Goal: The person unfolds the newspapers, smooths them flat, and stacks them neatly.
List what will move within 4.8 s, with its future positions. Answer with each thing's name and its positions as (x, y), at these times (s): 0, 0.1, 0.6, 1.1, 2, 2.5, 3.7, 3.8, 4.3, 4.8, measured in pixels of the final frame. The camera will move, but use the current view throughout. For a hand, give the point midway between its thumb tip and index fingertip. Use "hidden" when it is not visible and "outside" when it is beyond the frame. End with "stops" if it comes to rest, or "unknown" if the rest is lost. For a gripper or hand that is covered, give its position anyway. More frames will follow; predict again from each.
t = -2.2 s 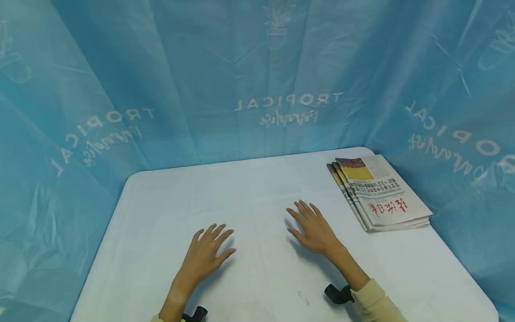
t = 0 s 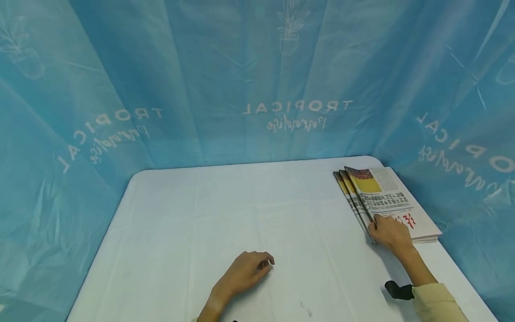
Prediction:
Chinese newspaper: (389, 201) (389, 202) (370, 206) (346, 211) (296, 226) (278, 231) (263, 244) stops
left hand: (273, 266) (273, 266) (267, 257) (257, 253) (253, 241) (249, 231) (236, 231) (234, 231) (234, 227) (242, 253)
right hand: (377, 227) (376, 228) (360, 233) (331, 240) (284, 261) (266, 271) (276, 251) (280, 249) (284, 245) (284, 245)

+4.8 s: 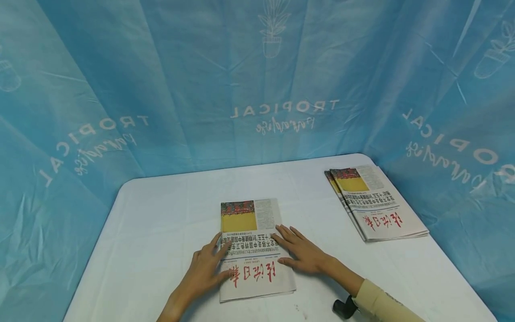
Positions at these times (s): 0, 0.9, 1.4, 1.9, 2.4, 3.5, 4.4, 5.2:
left hand: (234, 257) (231, 211) (233, 208) (235, 206) (234, 205) (227, 199) (221, 202) (224, 211)

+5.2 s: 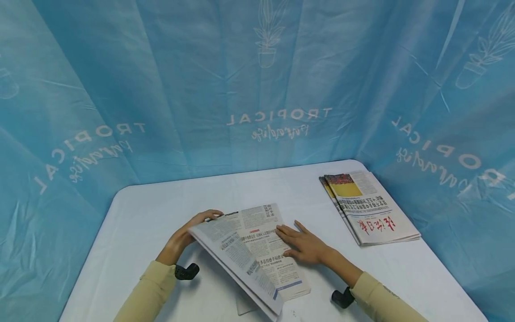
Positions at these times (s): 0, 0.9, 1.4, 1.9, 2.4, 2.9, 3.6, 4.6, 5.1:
left hand: (221, 216) (199, 235) (189, 229) (187, 231) (188, 233) (188, 238) (193, 240) stops
right hand: (281, 243) (292, 238) (294, 238) (296, 238) (299, 238) (302, 233) (301, 232) stops

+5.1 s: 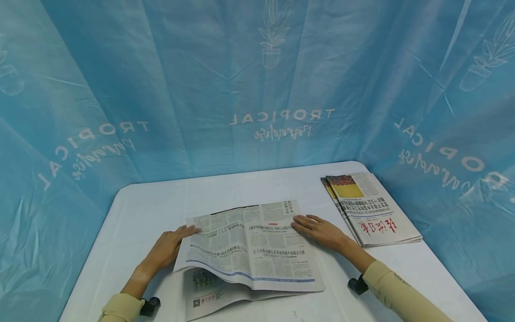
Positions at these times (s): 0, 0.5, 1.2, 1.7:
Chinese newspaper: (249, 250) (249, 247) (249, 246) (247, 236)
left hand: (198, 236) (195, 236) (192, 233) (183, 223)
right hand: (299, 230) (299, 228) (305, 228) (308, 213)

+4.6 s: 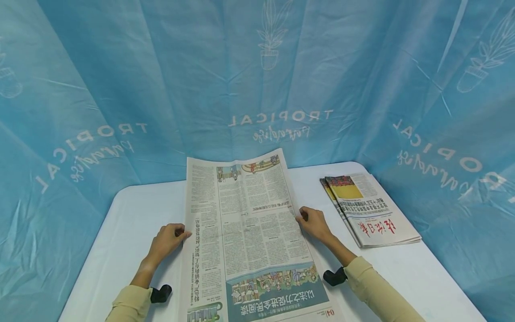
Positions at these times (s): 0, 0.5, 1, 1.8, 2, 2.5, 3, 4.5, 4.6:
left hand: (191, 235) (191, 235) (189, 234) (188, 235) (188, 235) (187, 236) (186, 235) (232, 227) (238, 225)
right hand: (298, 218) (300, 220) (301, 222) (305, 230) (305, 231) (306, 235) (306, 236) (309, 242) (309, 242)

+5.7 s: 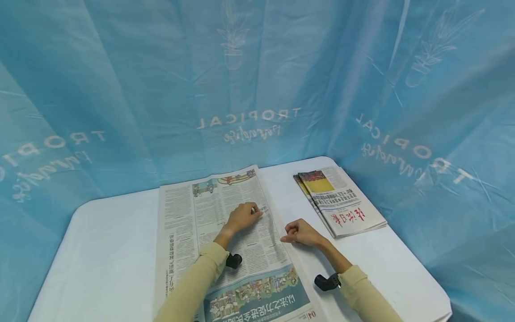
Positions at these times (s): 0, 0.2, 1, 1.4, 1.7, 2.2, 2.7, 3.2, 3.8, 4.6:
left hand: (262, 214) (267, 213) (271, 215) (268, 215) (267, 214) (259, 215) (249, 217) (243, 216) (229, 223) (192, 237)

